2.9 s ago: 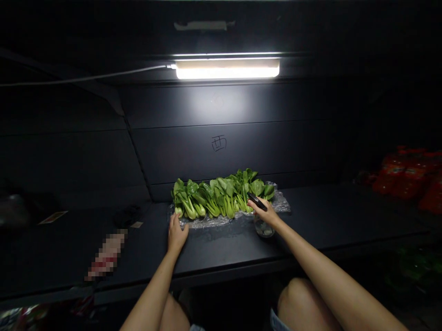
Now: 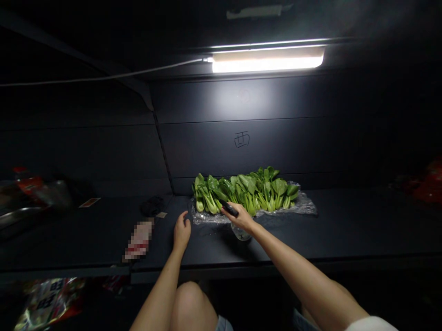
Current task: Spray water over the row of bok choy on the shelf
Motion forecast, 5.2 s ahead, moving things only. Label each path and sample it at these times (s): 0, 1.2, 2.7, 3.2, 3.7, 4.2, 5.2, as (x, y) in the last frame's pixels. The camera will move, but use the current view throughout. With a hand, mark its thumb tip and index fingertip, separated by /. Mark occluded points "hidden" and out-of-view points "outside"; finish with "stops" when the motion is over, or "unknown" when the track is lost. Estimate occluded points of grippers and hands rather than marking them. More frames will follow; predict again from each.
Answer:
clear spray bottle with black trigger head: (240, 225) (264, 224) (288, 221) (289, 222) (308, 226) (314, 228) (284, 226)
left hand: (186, 219)/(187, 212) (197, 222)/(200, 213) (201, 217)/(200, 210) unknown
right hand: (222, 210)/(225, 214) (247, 206)/(251, 213) (278, 198)/(275, 203) (277, 201)/(275, 206) (293, 201)/(292, 207) (299, 202)/(297, 208) (269, 204)/(268, 210)

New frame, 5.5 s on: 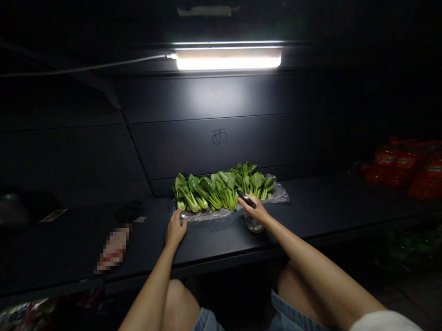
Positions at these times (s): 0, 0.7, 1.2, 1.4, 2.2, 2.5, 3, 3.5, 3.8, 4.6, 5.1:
clear spray bottle with black trigger head: (253, 217) (243, 218) (235, 218) (232, 217) (222, 220) (218, 221) (211, 224) (215, 222) (228, 219) (246, 216) (251, 214)
left hand: (184, 218)/(183, 210) (181, 216)/(180, 210) (177, 219)/(177, 212) (176, 219)/(176, 212) (171, 219)/(171, 212) (170, 219)/(170, 212) (170, 220)/(171, 212) (171, 220)/(172, 212) (174, 220)/(176, 212) (186, 217)/(184, 208) (186, 218)/(185, 209)
right hand: (239, 199)/(240, 205) (227, 201)/(231, 208) (219, 203)/(224, 209) (216, 203)/(220, 209) (204, 206)/(209, 212) (200, 208)/(204, 212) (192, 211)/(195, 213) (198, 209)/(199, 210) (213, 203)/(216, 208) (235, 196)/(236, 202) (241, 194)/(241, 198)

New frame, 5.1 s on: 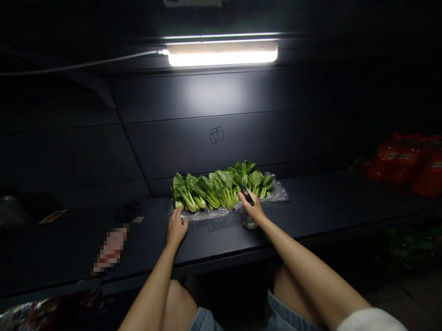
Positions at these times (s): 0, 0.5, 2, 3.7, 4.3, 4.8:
clear spray bottle with black trigger head: (249, 213) (256, 212) (275, 214) (243, 218) (234, 220) (226, 222)
left hand: (184, 217)/(183, 208) (184, 218)/(184, 208) (185, 217)/(185, 208) (183, 217)/(183, 209) (175, 220)/(176, 212) (174, 220)/(174, 212)
right hand: (239, 193)/(239, 197) (248, 192)/(247, 194) (264, 193)/(263, 198) (229, 199)/(231, 206) (218, 203)/(221, 208) (208, 206)/(213, 211)

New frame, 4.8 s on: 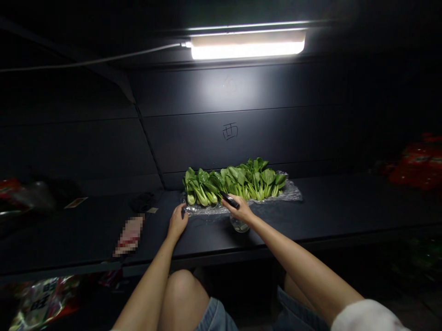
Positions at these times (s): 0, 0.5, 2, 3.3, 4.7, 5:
clear spray bottle with black trigger head: (239, 217) (228, 217) (219, 218) (241, 216) (258, 211) (259, 210)
right hand: (222, 200)/(225, 206) (211, 202)/(215, 207) (202, 203)/(204, 206) (228, 196)/(231, 204) (251, 190)/(249, 196) (252, 189)/(249, 192)

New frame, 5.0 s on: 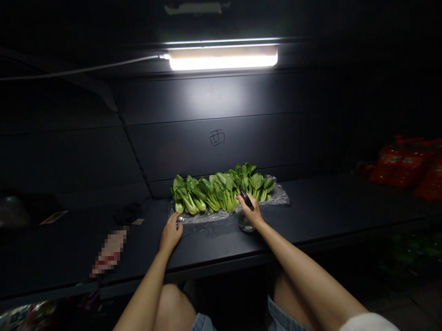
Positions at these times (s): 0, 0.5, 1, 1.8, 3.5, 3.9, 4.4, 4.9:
clear spray bottle with black trigger head: (247, 216) (248, 215) (252, 214) (270, 216) hidden (233, 222) (227, 224) (217, 226)
left hand: (179, 222)/(181, 213) (179, 223)/(181, 214) (179, 222)/(181, 214) (179, 222)/(181, 214) (178, 223)/(180, 214) (172, 226)/(174, 217) stops
right hand: (239, 196)/(237, 199) (240, 195)/(239, 198) (245, 194)/(244, 197) (263, 194)/(262, 200) unknown

